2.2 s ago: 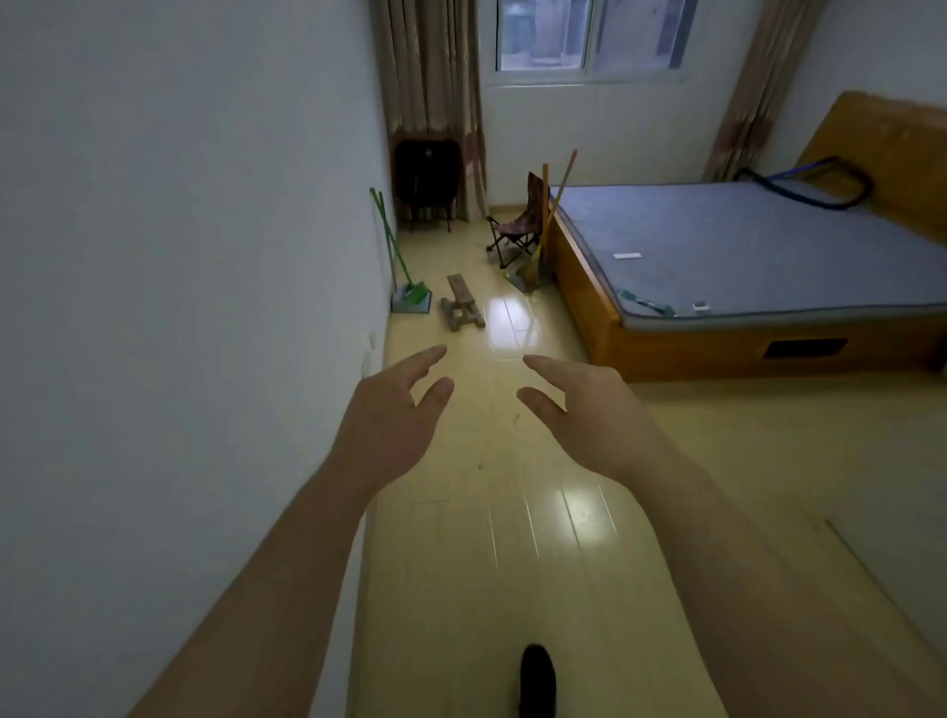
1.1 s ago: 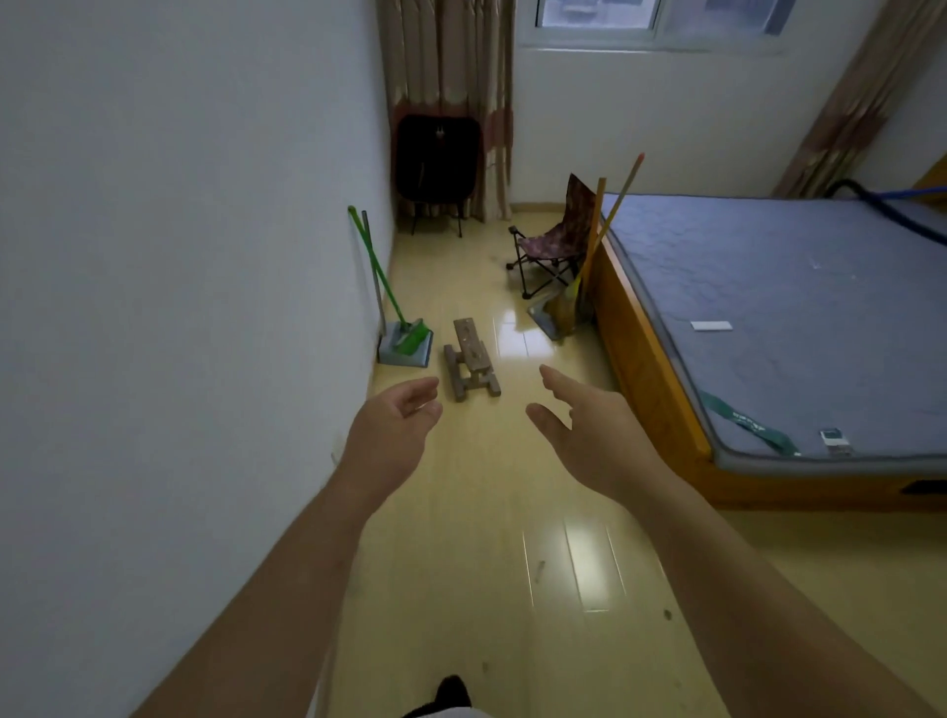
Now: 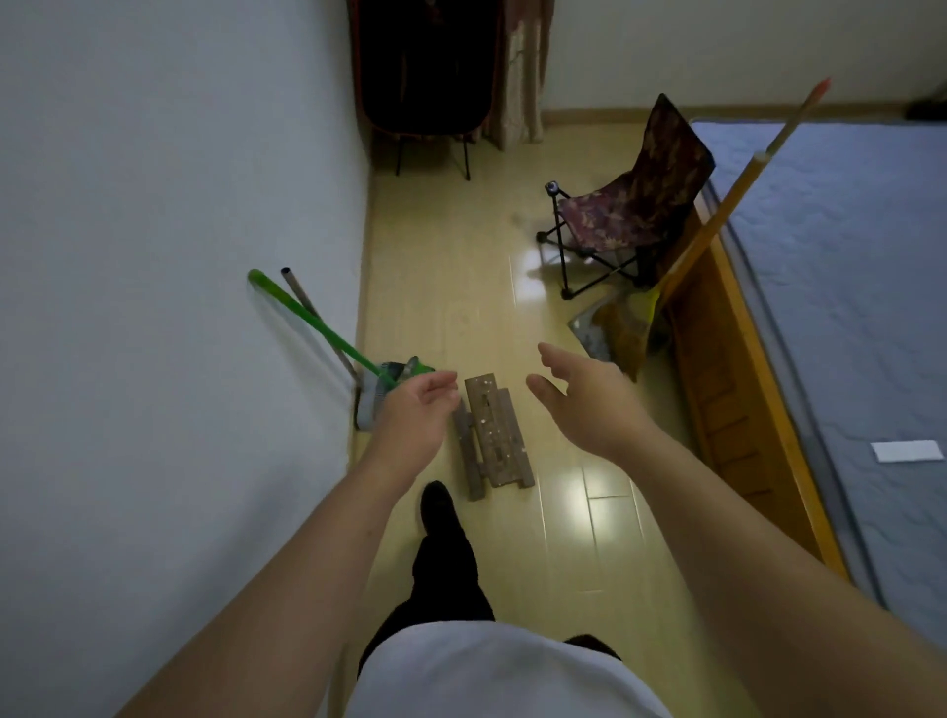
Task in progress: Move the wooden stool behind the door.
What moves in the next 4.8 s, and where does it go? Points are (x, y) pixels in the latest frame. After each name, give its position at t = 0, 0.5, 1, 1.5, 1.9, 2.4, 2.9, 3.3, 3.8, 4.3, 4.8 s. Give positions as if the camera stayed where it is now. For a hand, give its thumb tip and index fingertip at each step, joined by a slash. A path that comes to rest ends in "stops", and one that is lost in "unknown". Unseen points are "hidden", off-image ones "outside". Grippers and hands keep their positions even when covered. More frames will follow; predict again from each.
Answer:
small wooden stool: (494, 431) (494, 431) (490, 430) (488, 428) (502, 405) (538, 306) (630, 82) outside outside outside outside
left hand: (455, 393)/(458, 376) (472, 355)/(468, 358) (480, 416)/(473, 419) (486, 415)/(489, 412) (497, 379)/(499, 379) (533, 249)/(539, 254) outside outside outside outside outside
right hand: (530, 372)/(539, 333) (506, 348)/(513, 349) (504, 413)/(508, 415) (496, 411)/(494, 419) (512, 375)/(509, 388) (561, 241)/(553, 267) outside/(677, 4) outside outside outside outside

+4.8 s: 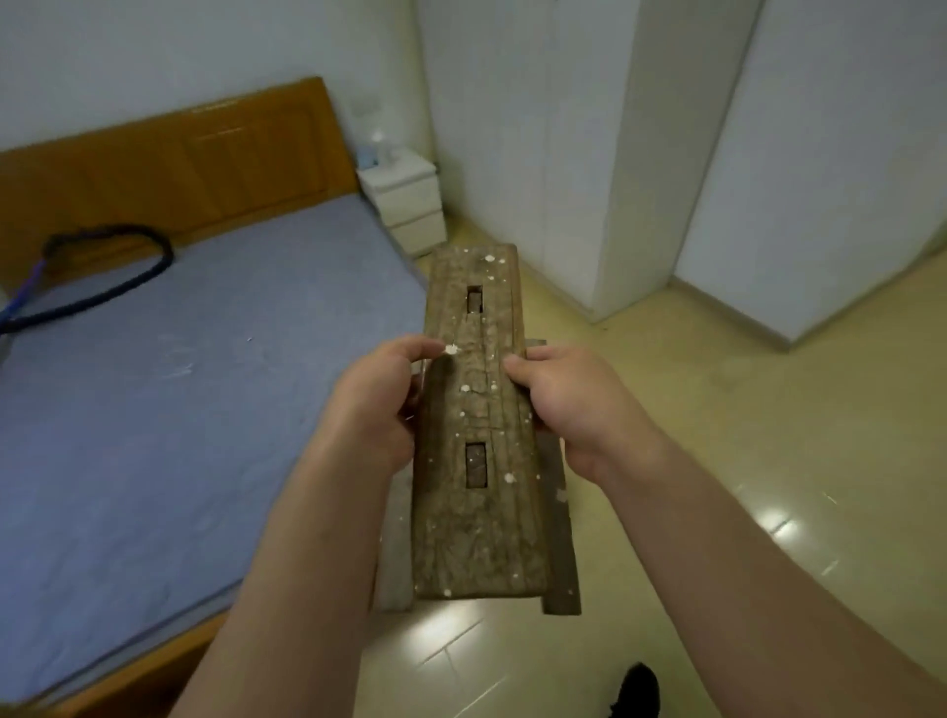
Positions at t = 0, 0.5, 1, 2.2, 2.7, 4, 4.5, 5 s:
small wooden stool: (475, 410) (817, 277) outside outside outside outside outside outside
left hand: (448, 349)/(454, 360) (805, 222)/(798, 236) outside outside outside outside outside outside
right hand: (504, 362)/(486, 386) (860, 238)/(828, 253) outside outside outside outside outside outside

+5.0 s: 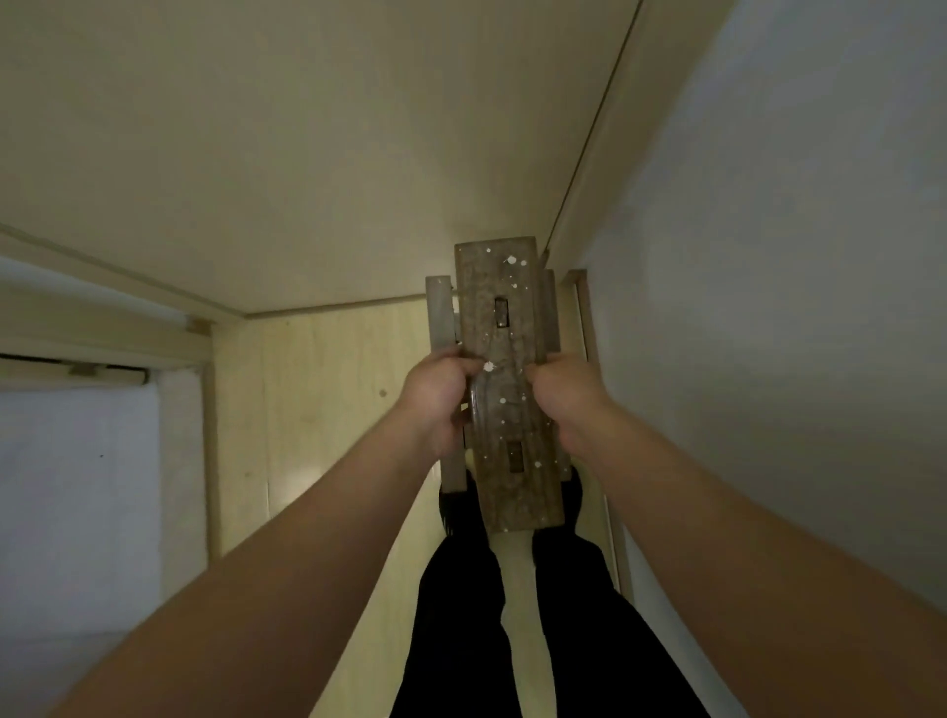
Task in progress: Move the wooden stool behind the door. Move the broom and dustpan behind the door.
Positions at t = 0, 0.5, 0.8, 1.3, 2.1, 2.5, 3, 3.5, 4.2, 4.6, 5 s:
small wooden stool: (509, 385) (507, 379) (505, 378) (507, 378) (515, 338) (513, 329) (493, 353) (493, 353) (493, 353) hidden hidden
left hand: (485, 373)/(492, 352) (489, 371)/(488, 361) (492, 373)/(489, 365) (491, 379)/(485, 378) (499, 337)/(494, 335) (498, 330)/(491, 328) (480, 334)/(465, 338) (313, 449)/(321, 429) unknown
right hand: (528, 371)/(514, 374) (522, 374)/(513, 378) (520, 378)/(514, 382) (519, 374)/(517, 379) (529, 341)/(526, 343) (528, 333)/(529, 335) (522, 329)/(521, 334) (408, 357)/(438, 397) unknown

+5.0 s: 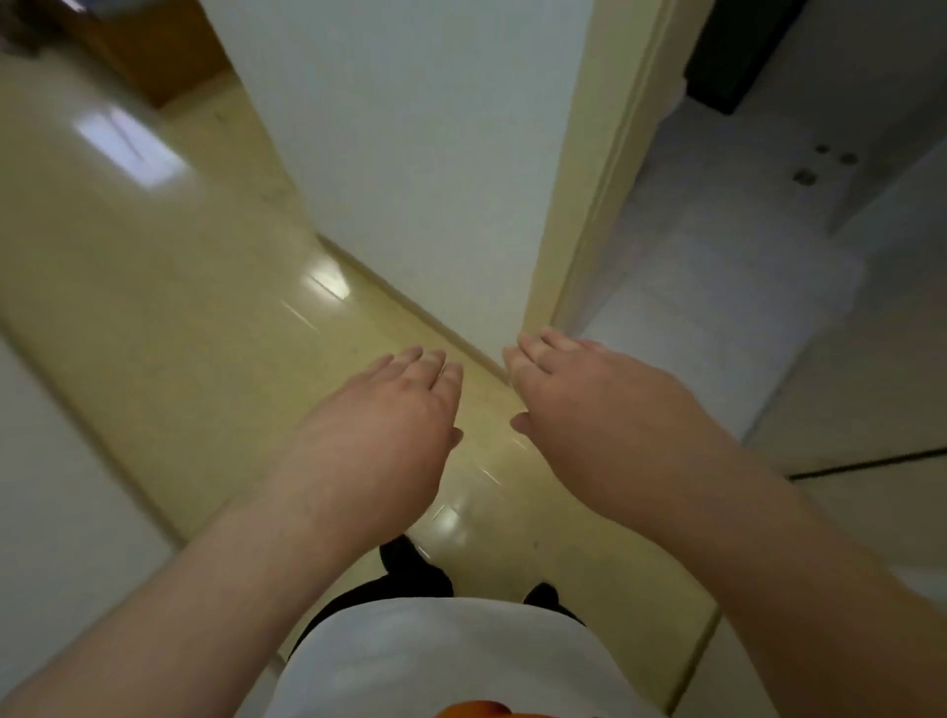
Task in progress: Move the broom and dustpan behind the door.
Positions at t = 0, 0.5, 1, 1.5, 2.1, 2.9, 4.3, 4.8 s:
left hand: (463, 409)/(469, 333) (37, 305)/(17, 254) outside outside outside outside outside outside
right hand: (523, 409)/(496, 326) (61, 293)/(37, 248) outside outside outside outside outside outside

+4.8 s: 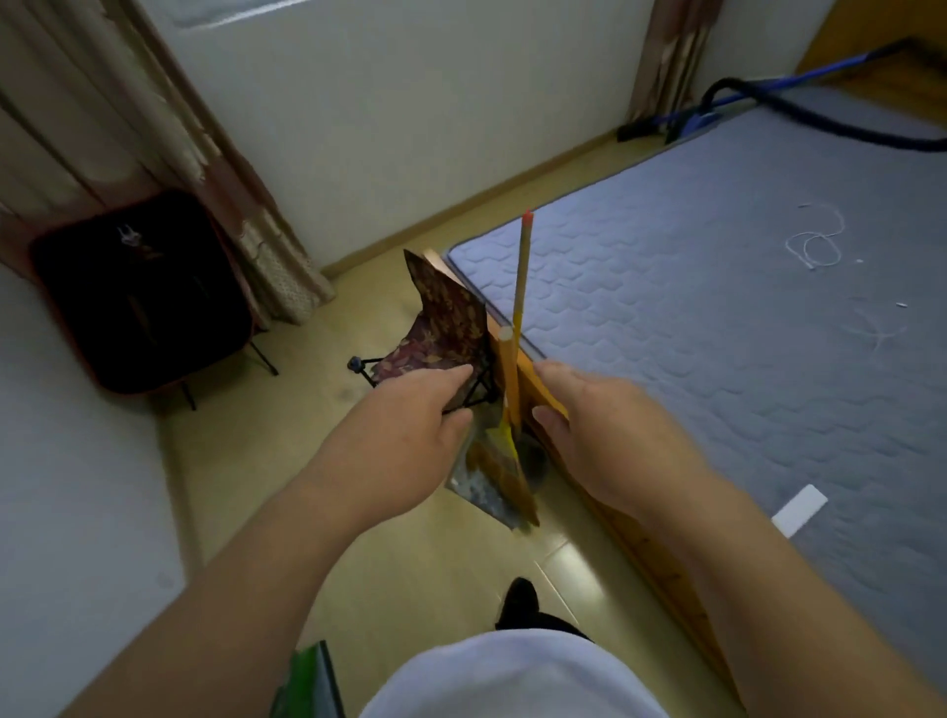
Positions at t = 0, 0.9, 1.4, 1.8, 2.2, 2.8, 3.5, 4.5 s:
straw broom with red-tipped handle: (513, 370) (520, 369) (535, 375) (521, 395) (500, 419) (502, 426) (554, 523) outside
metal dustpan with wooden handle: (482, 481) (482, 481) (482, 481) (482, 481) (446, 324) (447, 337) (407, 361) outside
left hand: (469, 402)/(470, 349) (491, 211)/(511, 198) (509, 233)/(535, 215) (496, 235)/(514, 231) (457, 272)/(471, 274) (453, 287)/(468, 287) (544, 318)/(583, 300) unknown
right hand: (539, 399)/(529, 349) (497, 213)/(518, 200) (485, 218)/(511, 202) (499, 267)/(529, 261) (482, 314)/(500, 322) (479, 344)/(484, 340) (515, 406)/(525, 425) unknown

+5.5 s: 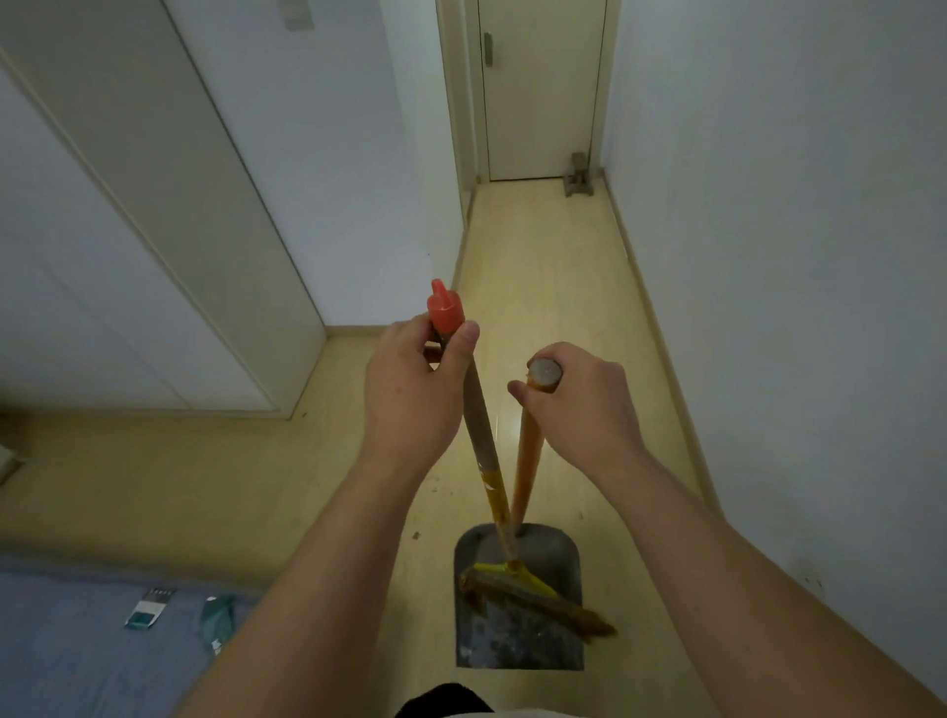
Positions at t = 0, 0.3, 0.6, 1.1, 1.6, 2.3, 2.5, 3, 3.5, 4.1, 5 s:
straw broom with red-tipped handle: (493, 486) (498, 342) (496, 251) (533, 165) (548, 128) (561, 84) (569, 72) (561, 61) (547, 46) (551, 32) (567, 35)
metal dustpan with wooden handle: (518, 585) (519, 393) (503, 291) (538, 192) (555, 150) (563, 100) (573, 82) (567, 70) (549, 61) (554, 40) (566, 45)
left hand: (474, 318)/(463, 321) (477, 228)/(474, 241) (492, 162)/(488, 173) (535, 102)/(528, 103) (544, 73)/(538, 75) (563, 44)/(559, 46) (568, 35)/(564, 37) (557, 29)/(553, 32) (548, 21)/(545, 21) (550, 10)/(547, 11) (573, 14)/(571, 17)
right hand: (511, 381)/(529, 357) (508, 280)/(524, 267) (522, 210)/(536, 201) (546, 148)/(557, 142) (555, 113)/(563, 109) (569, 78)/(576, 75) (574, 67)/(580, 64) (565, 54)/(570, 51) (558, 46)/(563, 44) (558, 33)/(562, 32) (575, 41)/(580, 39)

